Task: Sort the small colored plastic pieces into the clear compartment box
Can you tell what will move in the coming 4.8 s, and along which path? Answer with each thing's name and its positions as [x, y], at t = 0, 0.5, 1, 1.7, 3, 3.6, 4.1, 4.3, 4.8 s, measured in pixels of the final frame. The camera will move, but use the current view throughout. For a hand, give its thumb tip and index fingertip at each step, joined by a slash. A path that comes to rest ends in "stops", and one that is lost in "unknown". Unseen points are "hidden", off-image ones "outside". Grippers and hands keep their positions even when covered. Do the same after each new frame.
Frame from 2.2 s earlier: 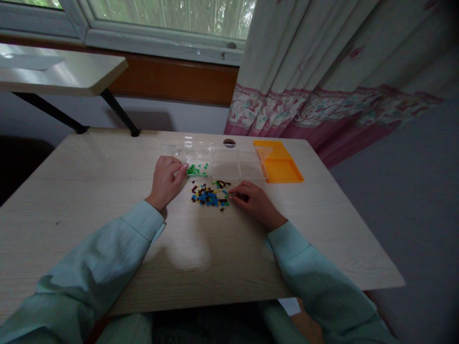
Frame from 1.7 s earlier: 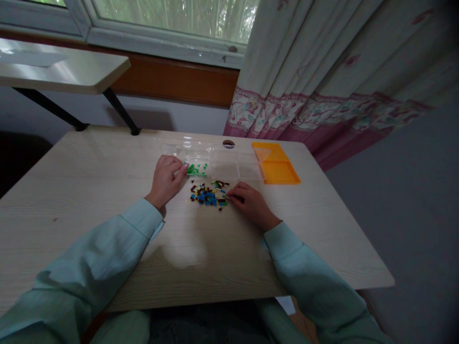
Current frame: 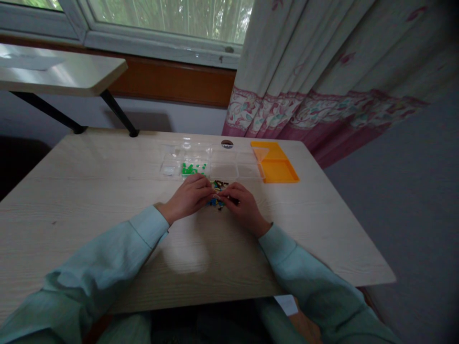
small green plastic piece: [222, 204] [222, 204] [224, 203] [224, 202] [216, 196] hidden hidden hidden hidden
left hand: [214, 197]/[215, 197] [189, 168]/[188, 172] [186, 165]/[183, 169] [184, 168]/[187, 164] [216, 198]/[217, 197] [188, 164]/[188, 166] stops
right hand: [220, 198]/[216, 197] [229, 205]/[228, 202] [230, 203]/[226, 203] [229, 202]/[226, 202] [222, 200]/[217, 198] [226, 192]/[218, 182] stops

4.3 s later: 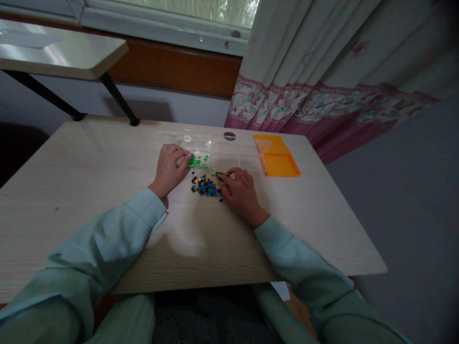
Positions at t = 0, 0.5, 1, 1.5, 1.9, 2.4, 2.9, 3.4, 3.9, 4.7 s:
small green plastic piece: [214, 174] [214, 174] [214, 174] [217, 178] [219, 180] [221, 180] [220, 180] [218, 178] [201, 161] hidden
left hand: [191, 155]/[191, 158] [191, 156]/[191, 158] [192, 157]/[191, 158] [192, 157]/[192, 158] [192, 157]/[192, 159] [191, 157]/[194, 157] [207, 174]/[210, 171] [212, 182]/[216, 180] [200, 163]/[199, 164] [201, 165]/[200, 165]

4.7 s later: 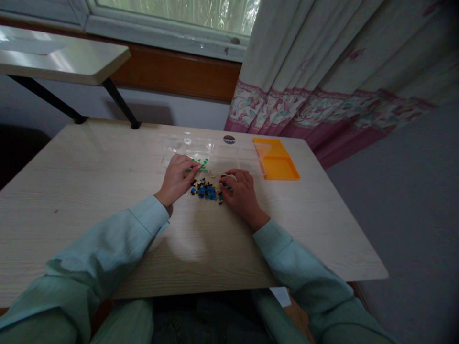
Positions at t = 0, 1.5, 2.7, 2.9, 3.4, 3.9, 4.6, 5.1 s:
left hand: [201, 168]/[200, 168] [193, 163]/[193, 164] [215, 191]/[215, 183] [215, 191]/[215, 185] [214, 188]/[214, 185] [212, 186]/[214, 183] [200, 166]/[201, 167] [200, 166]/[201, 167]
right hand: [224, 186]/[221, 182] [219, 188]/[220, 188] [218, 186]/[217, 189] [216, 187]/[216, 190] [220, 185]/[216, 191] [219, 186]/[215, 189] [215, 192]/[212, 191] [214, 195]/[210, 195]

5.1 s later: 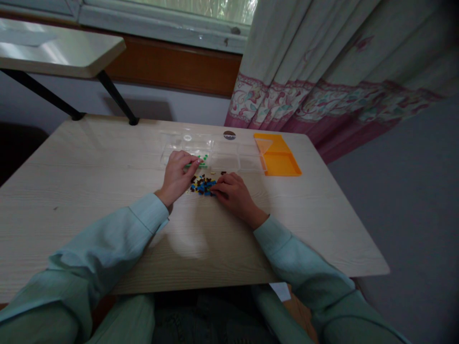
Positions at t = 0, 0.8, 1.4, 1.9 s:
left hand: [200, 162]/[200, 163] [199, 162]/[200, 162] [194, 159]/[197, 155] [192, 158]/[196, 153]

